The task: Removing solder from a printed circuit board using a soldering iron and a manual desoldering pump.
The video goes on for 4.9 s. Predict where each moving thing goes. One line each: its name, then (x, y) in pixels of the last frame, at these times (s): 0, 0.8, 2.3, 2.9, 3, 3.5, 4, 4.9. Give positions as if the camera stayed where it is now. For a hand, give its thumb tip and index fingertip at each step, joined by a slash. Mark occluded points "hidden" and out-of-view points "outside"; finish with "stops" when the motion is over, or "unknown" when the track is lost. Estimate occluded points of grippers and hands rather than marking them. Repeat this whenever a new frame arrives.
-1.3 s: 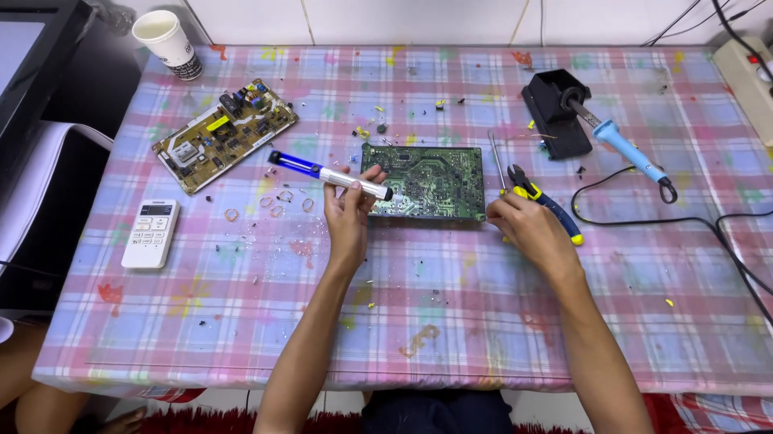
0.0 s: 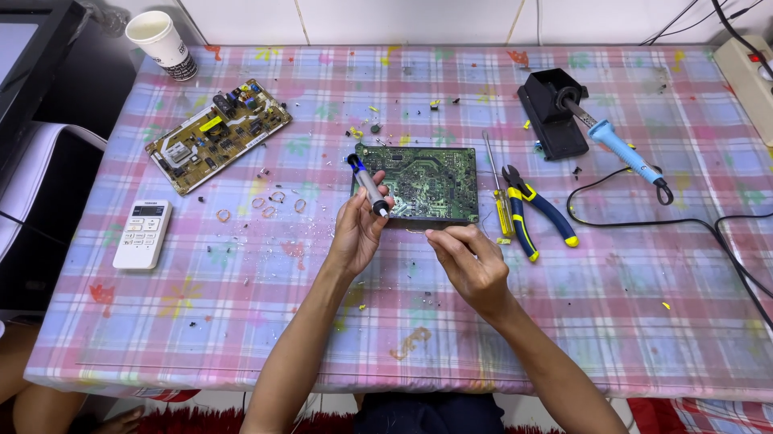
blue and silver desoldering pump: (367, 184) (363, 182) (352, 187) (343, 188) (349, 191) (342, 189) (330, 186) (351, 185)
small copper coil with wire lead: (435, 236) (433, 229) (441, 245) (452, 234) (454, 231) (457, 230) (463, 232) (453, 231)
left hand: (364, 191)/(380, 175) (369, 192)/(373, 170) (379, 201)/(364, 180) (378, 204)/(357, 181) (386, 207)/(366, 184) (379, 203)/(360, 182) (365, 199)/(346, 179) (386, 203)/(369, 180)
right hand: (432, 234)/(428, 234) (437, 227)/(433, 227) (437, 219)/(439, 207) (433, 218)/(438, 212) (435, 216)/(442, 213) (438, 216)/(447, 225) (440, 213)/(452, 226) (430, 213)/(437, 227)

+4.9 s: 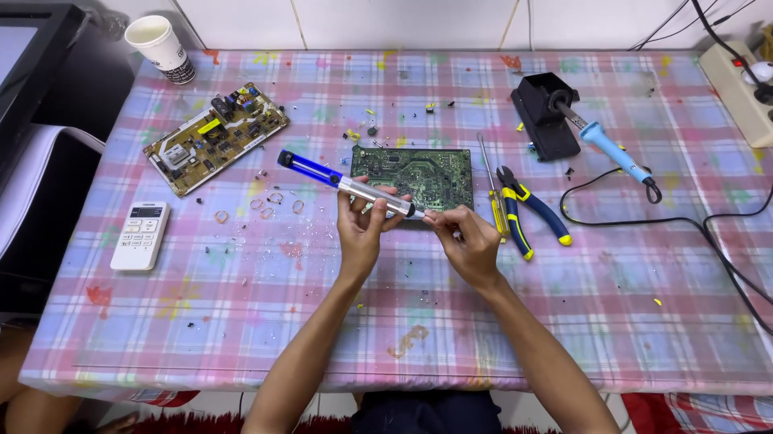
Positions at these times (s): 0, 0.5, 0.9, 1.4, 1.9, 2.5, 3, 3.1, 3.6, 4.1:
blue and silver desoldering pump: (349, 184) (347, 190) (336, 185) (292, 176) (326, 177) (359, 173) (364, 166) (369, 167) (381, 172) (314, 168)
small copper coil with wire lead: (449, 229) (450, 224) (459, 221) (531, 213) (530, 212) (525, 223) (525, 223) (525, 223) (525, 223) hidden
left hand: (384, 202)/(367, 180) (384, 201)/(364, 181) (375, 199)/(356, 178) (295, 178)/(298, 165) (322, 183)/(338, 160) (383, 200)/(381, 180) (385, 204)/(389, 199) (380, 203)/(387, 206) (380, 207)/(388, 211) (342, 179)/(330, 167)
right hand: (427, 212)/(434, 225) (436, 206)/(430, 204) (437, 208)/(444, 211) (513, 180)/(521, 190) (514, 175)/(518, 185) (415, 205)/(417, 166) (362, 130)/(340, 163) (365, 137)/(340, 144) (381, 151)/(363, 127) (514, 177)/(520, 172)

